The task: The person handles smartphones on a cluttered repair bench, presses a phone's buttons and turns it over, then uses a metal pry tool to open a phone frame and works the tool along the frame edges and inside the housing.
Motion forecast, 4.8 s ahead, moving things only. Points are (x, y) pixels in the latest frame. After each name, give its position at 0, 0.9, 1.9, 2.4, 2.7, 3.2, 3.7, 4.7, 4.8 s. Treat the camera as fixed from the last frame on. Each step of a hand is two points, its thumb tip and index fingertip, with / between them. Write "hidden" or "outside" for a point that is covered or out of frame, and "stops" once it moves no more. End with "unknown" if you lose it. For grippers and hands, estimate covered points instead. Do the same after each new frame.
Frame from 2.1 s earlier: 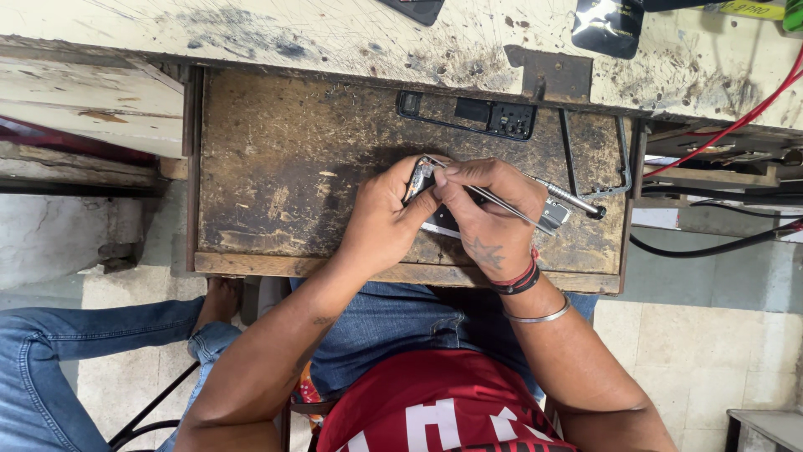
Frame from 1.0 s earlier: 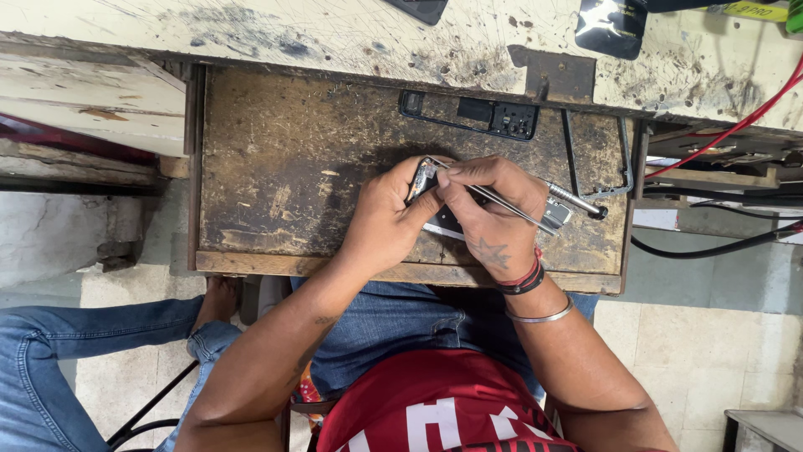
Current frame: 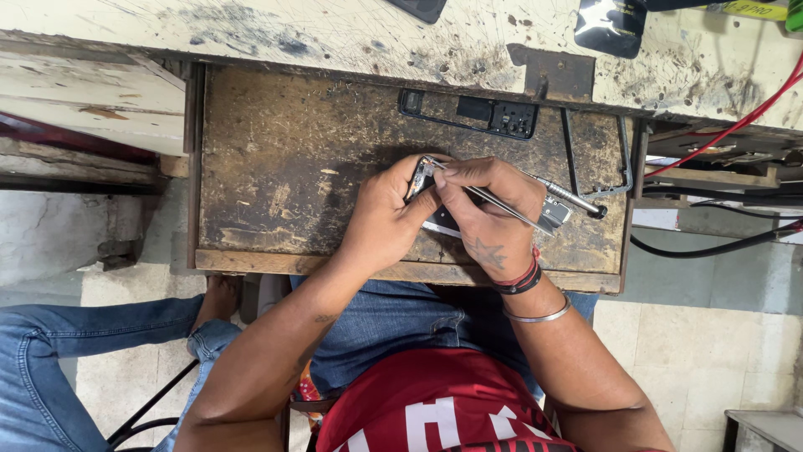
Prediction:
right hand: (440, 178)/(450, 178) (438, 181)/(448, 182) (438, 180)/(448, 180) (440, 177)/(450, 176) (446, 175)/(455, 175) (460, 178)/(467, 179) (460, 178)/(469, 181) (465, 179)/(471, 181) (468, 180)/(474, 182)

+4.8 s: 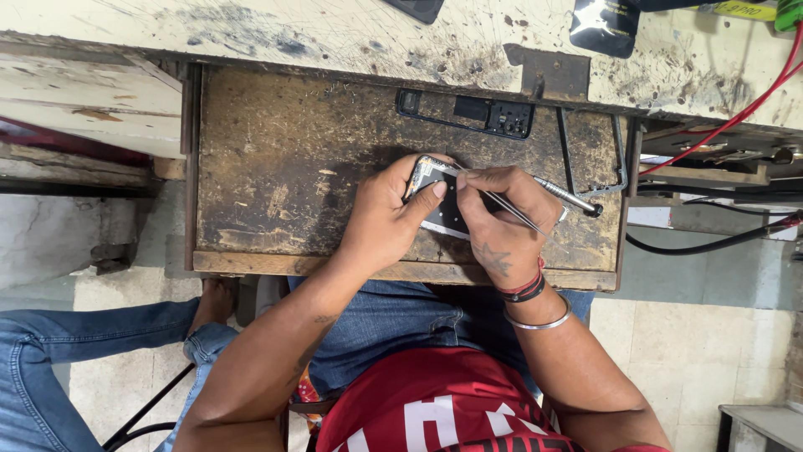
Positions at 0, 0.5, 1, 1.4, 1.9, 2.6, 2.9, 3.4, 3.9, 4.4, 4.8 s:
silver phone frame with dotted black panel: (468, 206) (465, 205) (466, 206) (469, 205) (449, 220) (471, 203) stops
long metal tweezers: (499, 200) (514, 202) (548, 214) (536, 207) (540, 225) (515, 247) (488, 245) (480, 242) (482, 239) (478, 241) (489, 234)
left hand: (444, 186)/(449, 164) (442, 185)/(446, 161) (440, 183)/(445, 162) (443, 193)/(445, 164) (422, 218)/(429, 203) (441, 220)/(447, 183) stops
right hand: (466, 179)/(473, 180) (479, 183)/(485, 185) (501, 188)/(508, 192) (502, 192)/(510, 193) (504, 211)/(511, 208) (464, 228)/(477, 227) (436, 227)/(447, 224) (431, 224)/(442, 222) (431, 218)/(446, 218) (427, 224)/(440, 221) (440, 214)/(452, 216)

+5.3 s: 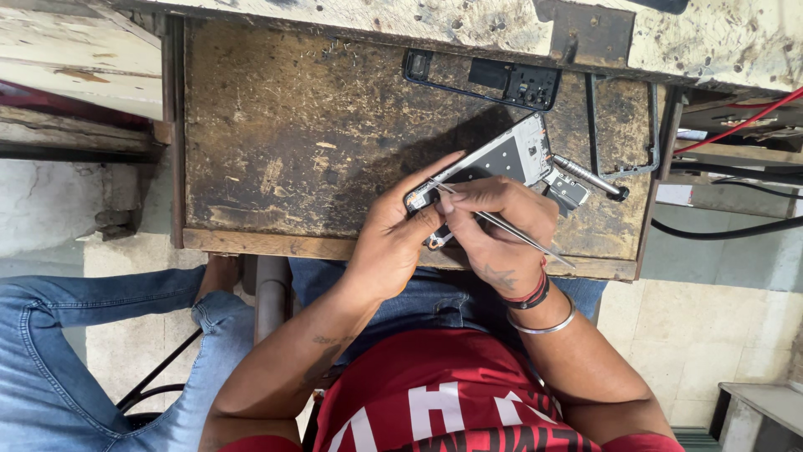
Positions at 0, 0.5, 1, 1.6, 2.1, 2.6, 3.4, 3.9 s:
long metal tweezers: (501, 222) (509, 219) (511, 219) (520, 214) (536, 209) (516, 223) (521, 219) (538, 187)
left hand: (450, 206)/(458, 159) (451, 203)/(461, 161) (452, 203)/(462, 161) (451, 206)/(461, 160) (450, 207)/(458, 161) (440, 208)/(448, 164) (436, 210)/(442, 167) (444, 211)/(450, 164)
right hand: (448, 199)/(461, 201) (454, 196)/(467, 196) (457, 196)/(472, 196) (465, 187)/(476, 186) (474, 181)/(485, 185) (461, 199)/(471, 198) (469, 193)/(474, 191) (493, 168)/(503, 169)

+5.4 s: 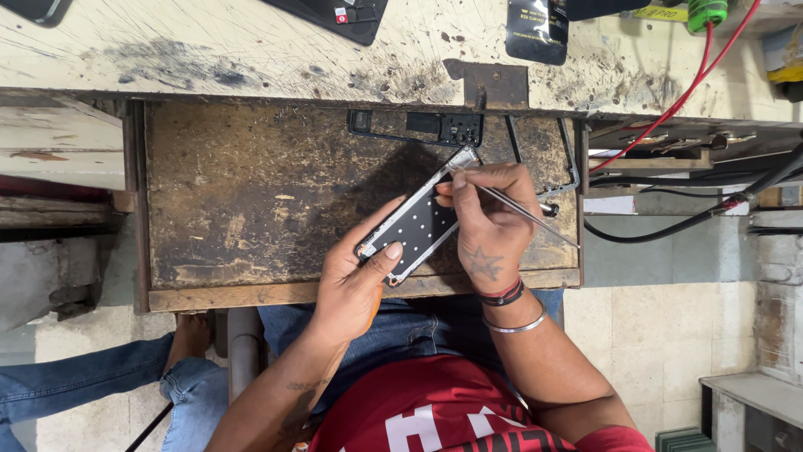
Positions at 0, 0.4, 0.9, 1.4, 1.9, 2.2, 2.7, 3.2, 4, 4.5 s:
silver phone frame with dotted black panel: (422, 216) (423, 217) (425, 217) (427, 215) (430, 217) (428, 215) (424, 219) (432, 224) (440, 230) (447, 218)
long metal tweezers: (512, 206) (499, 223) (508, 199) (504, 208) (471, 254) (509, 206) (523, 200) (499, 264) (505, 252) (507, 239)
left hand: (399, 248)/(400, 203) (400, 248)/(401, 203) (402, 249)/(402, 206) (403, 246)/(404, 203) (402, 249)/(404, 206) (404, 248)/(406, 205) (398, 247)/(398, 205) (400, 253)/(396, 214) (424, 192)/(410, 195) (420, 183)/(403, 193)
right hand: (462, 178)/(471, 180) (441, 193)/(450, 197) (462, 179)/(471, 181) (453, 187)/(461, 191) (420, 229)/(430, 232) (457, 183)/(465, 187) (483, 180)/(487, 179) (456, 232)/(433, 231) (455, 230)/(440, 224) (464, 211)/(458, 210)

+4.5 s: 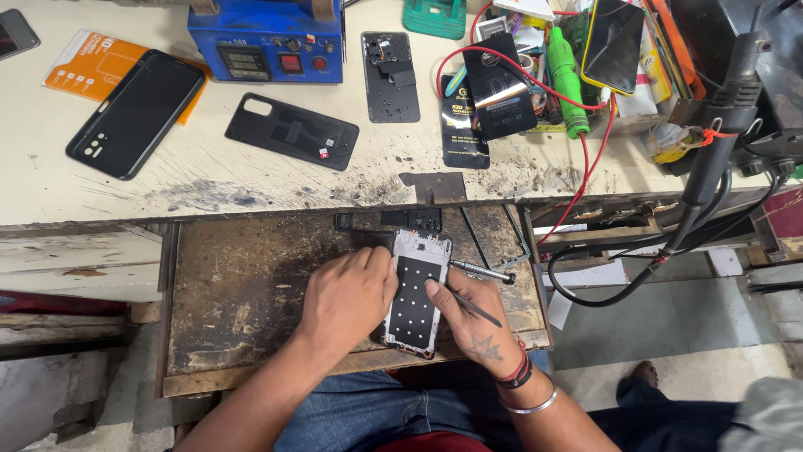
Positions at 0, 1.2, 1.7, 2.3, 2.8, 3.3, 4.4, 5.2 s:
silver phone frame with dotted black panel: (417, 293) (383, 288) (384, 293) (388, 292) (390, 295) (406, 293) (396, 304) (396, 313)
long metal tweezers: (470, 306) (532, 226) hidden hidden (548, 117) hidden (506, 323) (466, 299)
left hand: (391, 265)/(377, 274) (375, 253)/(390, 258) (388, 254)/(396, 264) (391, 253)/(385, 280) (383, 251)/(399, 267) (405, 251)/(412, 264) (404, 294)/(402, 293) (405, 310)/(408, 295)
right hand: (430, 285)/(427, 286) (481, 188)/(472, 188) unknown

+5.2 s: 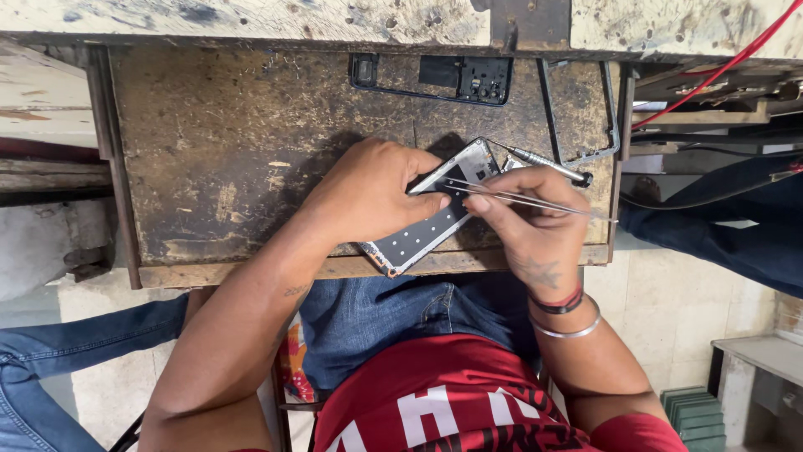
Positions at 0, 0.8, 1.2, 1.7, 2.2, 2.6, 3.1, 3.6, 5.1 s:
long metal tweezers: (527, 200) (501, 216) (497, 214) (515, 199) (524, 198) (514, 205) (527, 195) (525, 198) (555, 196)
left hand: (444, 206)/(446, 185) (434, 214)/(438, 191) (438, 214)/(439, 193) (441, 213)/(430, 198) (438, 214)/(444, 192) (438, 214)/(444, 195) (437, 213)/(441, 200) (437, 213)/(439, 201) (443, 214)/(446, 200)
right hand: (479, 199)/(496, 192) (446, 202)/(464, 203) (446, 198)/(464, 203) (466, 182)/(482, 186) (472, 180)/(488, 184) (462, 189)/(480, 193) (475, 177)/(489, 181) (479, 176)/(493, 178) (513, 162)/(529, 169)

